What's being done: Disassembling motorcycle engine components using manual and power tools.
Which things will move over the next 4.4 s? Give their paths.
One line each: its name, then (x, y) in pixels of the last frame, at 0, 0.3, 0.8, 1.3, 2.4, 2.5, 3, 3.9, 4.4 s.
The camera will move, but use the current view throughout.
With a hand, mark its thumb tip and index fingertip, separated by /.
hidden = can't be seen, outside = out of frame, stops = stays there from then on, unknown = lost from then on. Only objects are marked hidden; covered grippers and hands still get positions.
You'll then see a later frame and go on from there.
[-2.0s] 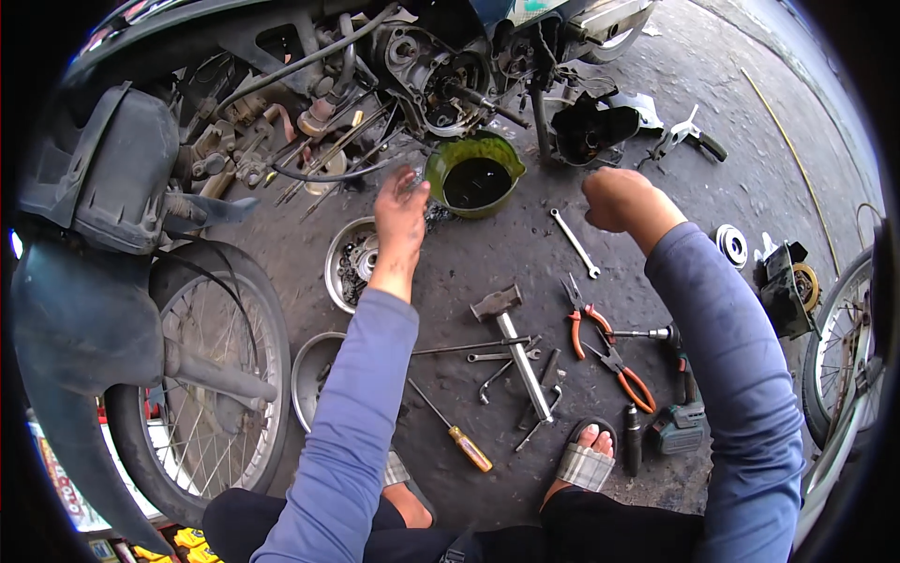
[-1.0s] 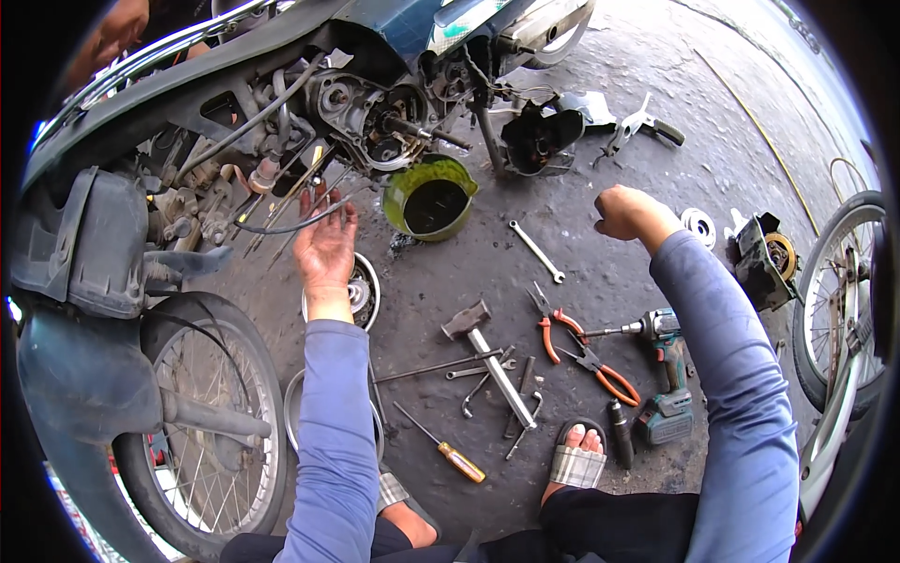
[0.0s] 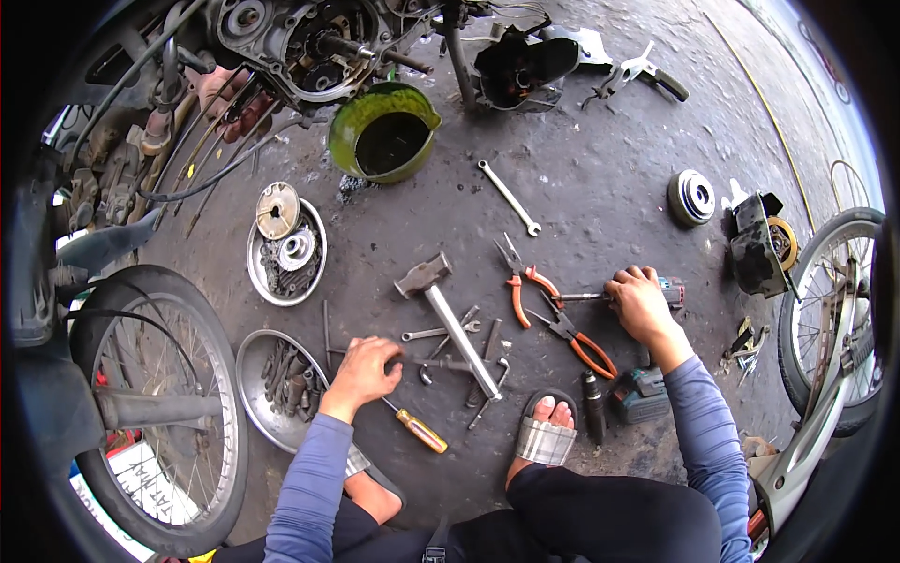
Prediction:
teal cordless impact wrench: (658, 312) (653, 315) (659, 321) (659, 321) (609, 299) (583, 282) (601, 208) (564, 76) (581, 98)
steel socket extension bar: (586, 297) (554, 293) (517, 310) (530, 315) (462, 212) (472, 180) (458, 70) (444, 4) (440, 2)
long T-handle socket wrench: (398, 360) (407, 387) (387, 387) stops
left hand: (398, 371)/(399, 355) (422, 371)/(425, 362) (495, 300)/(513, 290) (388, 282)/(394, 277) (417, 184)/(426, 204) (405, 139)/(420, 167) (402, 27)/(431, 57) outside outside
right hand: (615, 309)/(611, 291) (577, 308)/(571, 288) (526, 324)/(521, 342) (534, 329)/(541, 349) (607, 313)/(591, 290) (562, 304)/(555, 271) (563, 232)/(560, 204) (545, 108)/(547, 62) (539, 137)/(540, 107)

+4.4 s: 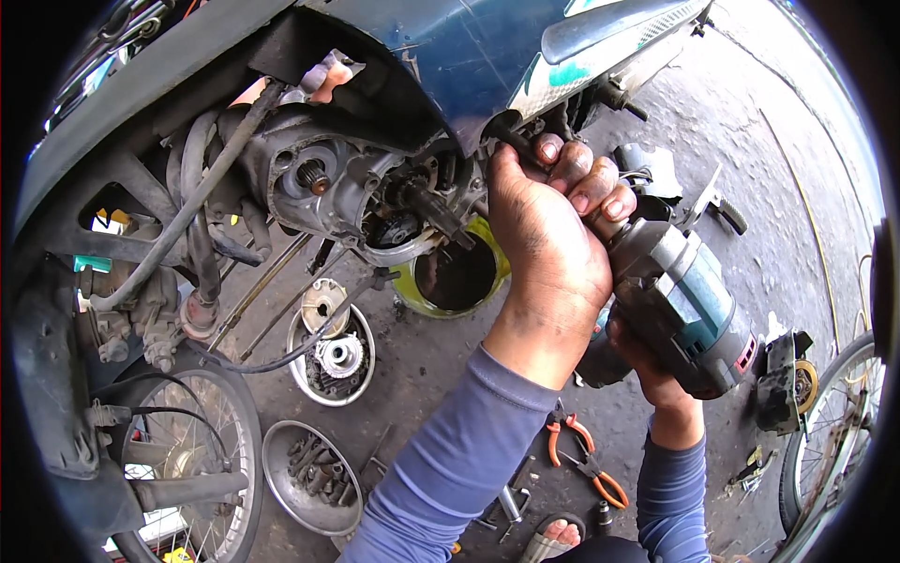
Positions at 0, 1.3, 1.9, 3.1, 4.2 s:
teal cordless impact wrench: (671, 317) (670, 315) (697, 429) (674, 468) (674, 468)
steel socket extension bar: (562, 183) (588, 185) (654, 350) hidden (617, 447)
left hand: (516, 141)/(548, 155) (487, 144)/(513, 131) (570, 290)/(584, 288) (507, 381)/(498, 380) (505, 374)/(496, 373)
right hand: (616, 332)/(625, 302) (613, 334)/(616, 300) (674, 419)/(659, 398) (521, 117)/(540, 123) (558, 366)/(585, 377)

